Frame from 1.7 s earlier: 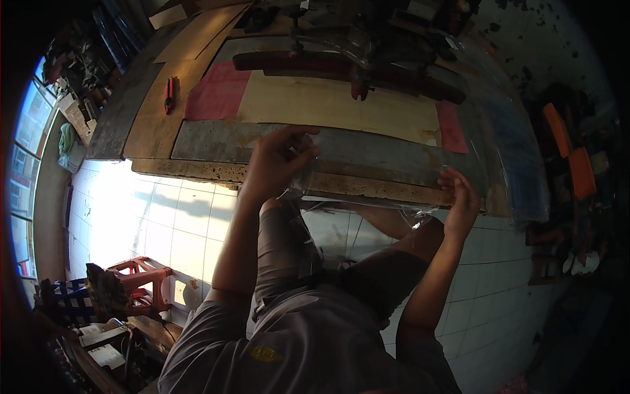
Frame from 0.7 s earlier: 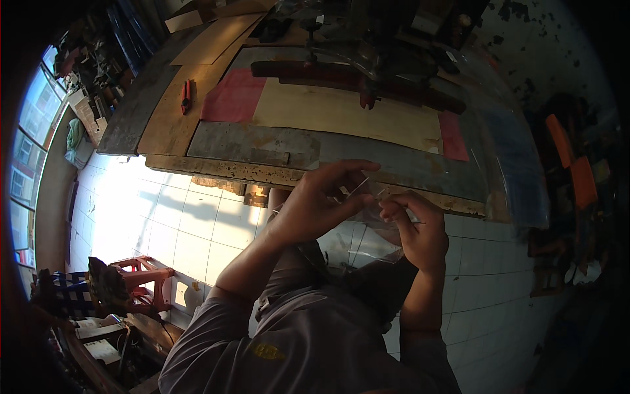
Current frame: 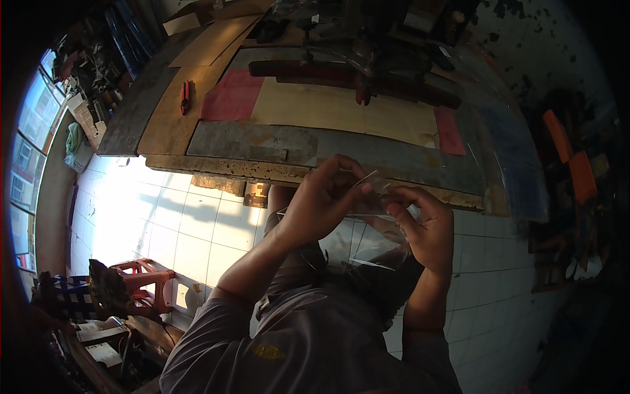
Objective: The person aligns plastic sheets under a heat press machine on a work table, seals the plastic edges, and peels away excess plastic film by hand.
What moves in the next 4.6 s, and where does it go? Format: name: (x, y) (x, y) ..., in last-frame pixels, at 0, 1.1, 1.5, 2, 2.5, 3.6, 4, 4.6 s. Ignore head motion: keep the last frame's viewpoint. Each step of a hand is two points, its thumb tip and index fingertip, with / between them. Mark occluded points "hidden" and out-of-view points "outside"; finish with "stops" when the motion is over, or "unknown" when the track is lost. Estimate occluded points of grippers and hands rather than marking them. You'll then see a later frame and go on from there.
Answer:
clear plastic cover: (356, 234) (364, 229) (366, 231) (368, 234) (365, 232) (366, 234) stops
left hand: (369, 190)/(364, 180) (376, 198)/(374, 176) (371, 198)/(373, 188) (368, 195)/(370, 183) (367, 198)/(363, 174) (367, 198)/(369, 184) (368, 192)/(369, 186) (370, 202)/(370, 196)

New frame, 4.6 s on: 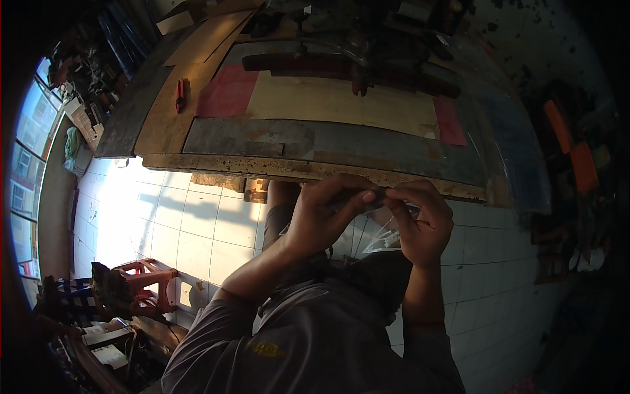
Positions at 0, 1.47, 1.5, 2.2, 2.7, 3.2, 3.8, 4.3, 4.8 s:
clear plastic cover: (368, 231) (328, 229) (329, 232) (357, 230) (354, 225) (356, 202) (341, 160) stops
left hand: (369, 195)/(368, 188) (254, 111)/(259, 106) (254, 112)/(258, 106) (279, 126)/(283, 120) (275, 125)/(278, 120) (280, 118)/(280, 116) (291, 93)/(290, 89) (296, 103)/(295, 98) (292, 102)/(292, 95)
right hand: (386, 200)/(389, 192) (417, 202)/(417, 198) (423, 199)/(423, 197) (465, 178)/(473, 182) (462, 169)/(476, 161) (453, 146)/(461, 135) (410, 116)/(411, 109) (414, 122)/(410, 115) (412, 132)/(410, 116)

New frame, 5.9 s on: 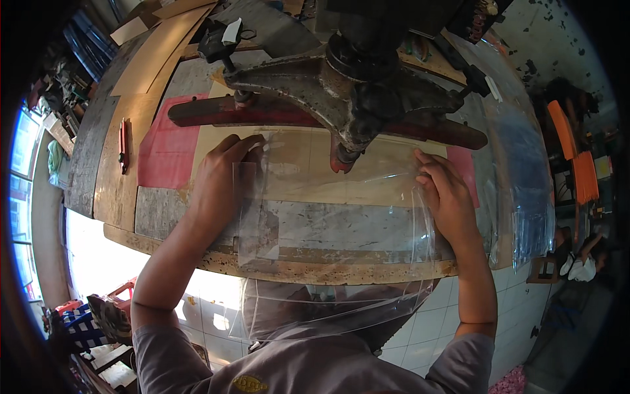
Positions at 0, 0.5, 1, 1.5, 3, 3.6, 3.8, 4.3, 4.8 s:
clear plastic cover: (333, 232) (329, 235) (333, 236) (336, 235) (341, 212) (341, 212) (346, 217) (346, 224) (346, 224)
left hand: (258, 153)/(259, 140) (258, 163)/(264, 140) (258, 172)/(264, 141) (256, 172)/(263, 139) (260, 158)/(260, 137) (247, 176)/(252, 152) (226, 227)/(220, 202) (235, 249)/(206, 236) (239, 245)/(207, 237)
right hand: (423, 179)/(421, 155) (429, 179)/(424, 160) (431, 179)/(427, 167) (429, 177)/(431, 169) (426, 171)/(431, 162) (431, 186)/(431, 168) (450, 218)/(453, 202) (462, 218)/(463, 205) (461, 221)/(461, 209)

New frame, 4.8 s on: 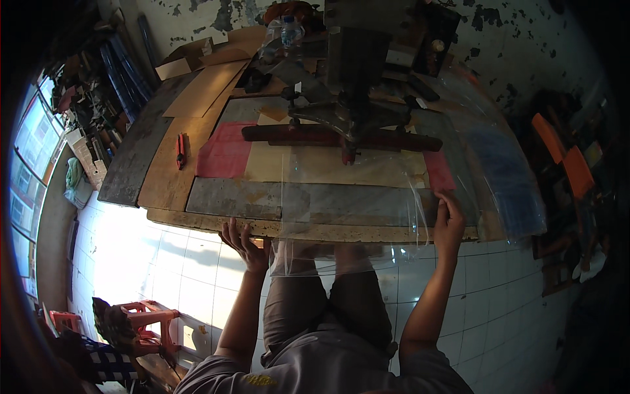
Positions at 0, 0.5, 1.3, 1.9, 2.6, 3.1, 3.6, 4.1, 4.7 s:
clear plastic cover: (354, 213) (354, 213) (354, 213) (354, 213) (358, 207) (356, 201) (358, 219) (373, 227) (365, 228)
left hand: (271, 236)/(246, 224) (272, 233)/(246, 225) (275, 233)/(246, 226) (274, 233)/(247, 225) (271, 234)/(254, 223) (272, 234)/(254, 222) (259, 245)/(245, 226) (306, 194)/(283, 158) (301, 204)/(273, 162)
right hand: (443, 202)/(440, 193) (442, 202)/(440, 195) (441, 202)/(440, 195) (441, 201)/(440, 195) (438, 197)/(435, 194) (419, 188)/(416, 184) (428, 220)/(425, 217) (440, 233)/(435, 230) (446, 230)/(441, 218)

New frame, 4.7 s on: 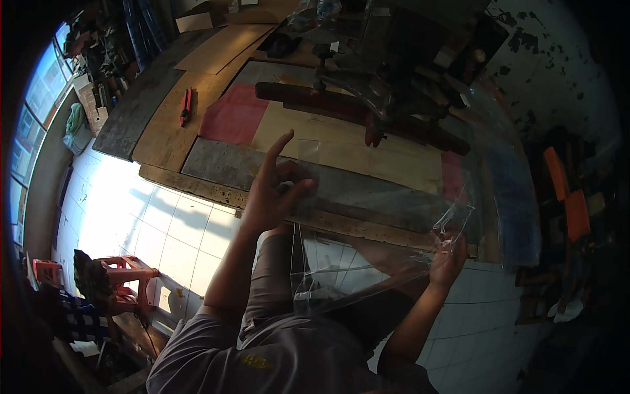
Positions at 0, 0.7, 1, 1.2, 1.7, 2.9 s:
clear plastic cover: (372, 223) (367, 217) (367, 225) (360, 232) (348, 249) (344, 264)
left hand: (310, 185)/(289, 133) (304, 182)/(283, 137) (308, 176)/(292, 136) (311, 194)/(310, 179) (366, 258)/(363, 229) (366, 289)/(367, 279)
right hand: (452, 241)/(449, 228) (451, 236)/(441, 230) (445, 231)/(440, 223) (436, 233)/(430, 228) (407, 276)/(409, 275) (398, 291)/(396, 289)

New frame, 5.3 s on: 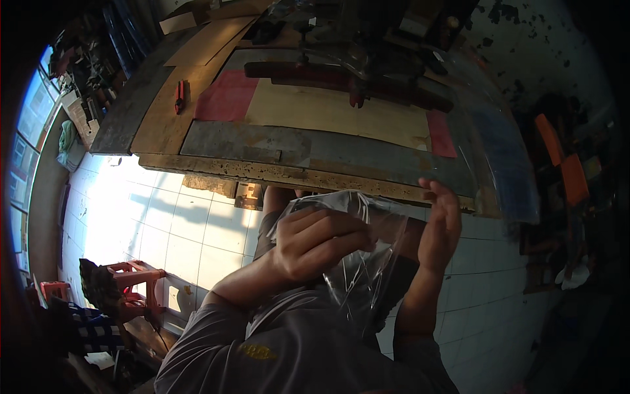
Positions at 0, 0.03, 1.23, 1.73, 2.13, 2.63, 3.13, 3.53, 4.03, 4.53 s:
clear plastic cover: (349, 248) (350, 249) (371, 239) (374, 239) (373, 236) (358, 193) (357, 201) stops
left hand: (360, 250)/(363, 237) (361, 246)/(368, 231) (365, 221)/(367, 211) (363, 218)/(371, 209) (364, 212)/(370, 203) (316, 135)/(322, 122) (308, 144)/(309, 130) (307, 136)/(309, 131) stops
right hand: (439, 212)/(433, 182) (437, 223)/(432, 185) (410, 205)/(411, 199) (415, 204)/(418, 198) (417, 200)/(418, 194) (445, 158)/(441, 156) (433, 156)/(429, 159) stops

